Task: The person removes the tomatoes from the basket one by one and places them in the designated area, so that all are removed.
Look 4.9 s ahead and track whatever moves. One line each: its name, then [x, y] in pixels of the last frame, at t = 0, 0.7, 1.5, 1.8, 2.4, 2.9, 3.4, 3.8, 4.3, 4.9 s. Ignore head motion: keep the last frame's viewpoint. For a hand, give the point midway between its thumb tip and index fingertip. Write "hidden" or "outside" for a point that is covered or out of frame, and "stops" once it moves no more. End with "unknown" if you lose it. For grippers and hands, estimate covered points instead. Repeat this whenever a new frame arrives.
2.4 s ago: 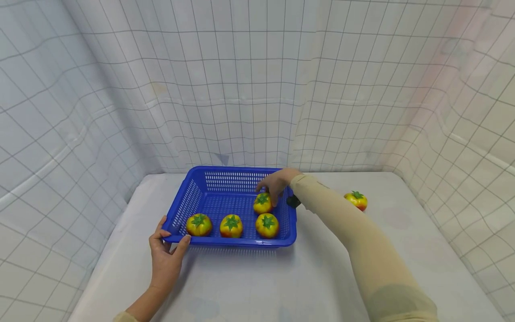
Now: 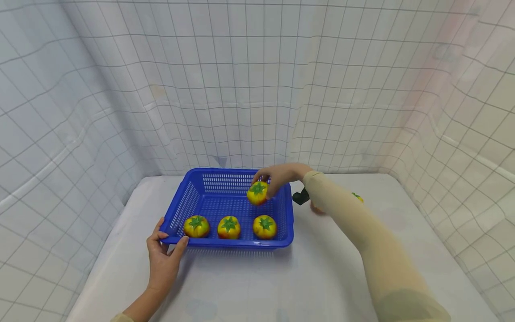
yellow-red tomato: [257, 192] [274, 177] [303, 175] [317, 174] [345, 177] [363, 182] [376, 189] [382, 194] [384, 200] [380, 203]
right hand: [252, 192] [269, 177] [297, 173] [312, 174] [340, 175] [356, 181] [371, 187] [377, 192] [380, 200] [376, 202]

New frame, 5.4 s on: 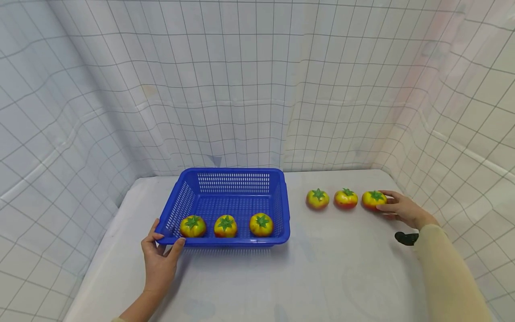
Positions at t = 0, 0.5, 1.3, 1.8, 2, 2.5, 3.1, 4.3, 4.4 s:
right hand: [369, 199] [370, 199] [378, 196] [380, 186] [372, 182] [344, 173] [305, 176] [215, 188] [208, 192]

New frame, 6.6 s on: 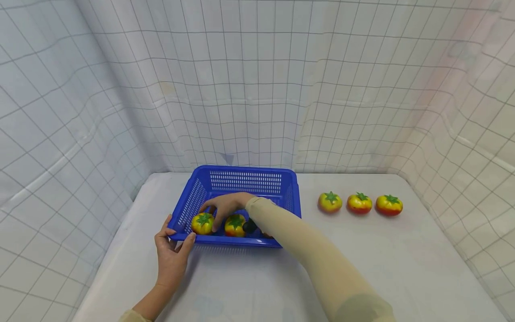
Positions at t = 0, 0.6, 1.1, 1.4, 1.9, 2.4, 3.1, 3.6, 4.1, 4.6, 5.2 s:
yellow-red tomato: [203, 224] [203, 224] [203, 223] [206, 215] [216, 200] [239, 187] [274, 178] [303, 182] [319, 191] [330, 205] [332, 224]
right hand: [198, 223] [197, 223] [197, 222] [200, 214] [209, 200] [232, 187] [267, 178] [295, 181] [313, 190] [323, 204] [327, 223]

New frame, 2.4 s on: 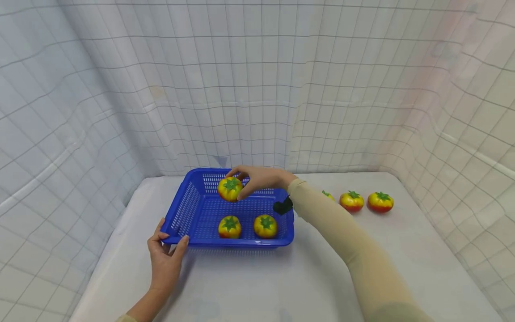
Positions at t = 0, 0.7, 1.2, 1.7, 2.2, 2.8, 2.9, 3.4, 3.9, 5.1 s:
yellow-red tomato: [231, 189] [266, 179] [295, 182] [311, 190] [323, 204] [326, 223] [326, 226] stops
right hand: [224, 189] [259, 179] [286, 182] [304, 190] [315, 204] [319, 222] [320, 224] stops

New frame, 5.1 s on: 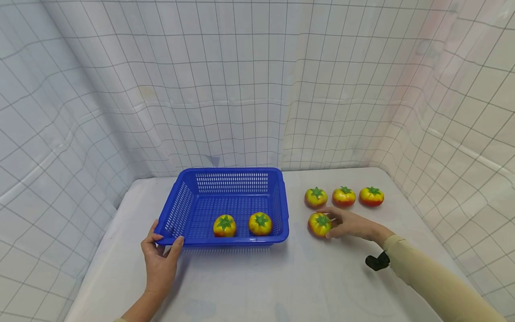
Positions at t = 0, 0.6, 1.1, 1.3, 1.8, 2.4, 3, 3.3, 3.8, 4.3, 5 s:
right hand: [314, 223] [315, 223] [324, 218] [324, 210] [306, 193] [271, 188] [242, 193] [233, 196] [219, 205] [216, 216] [215, 225]

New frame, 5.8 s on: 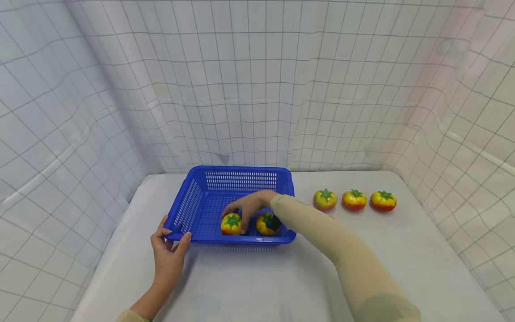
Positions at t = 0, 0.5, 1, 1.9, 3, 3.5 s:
yellow-red tomato: [232, 224] [231, 224] [231, 223] [241, 194] [275, 186] [289, 187]
right hand: [223, 225] [223, 225] [222, 222] [233, 194] [267, 184] [282, 186]

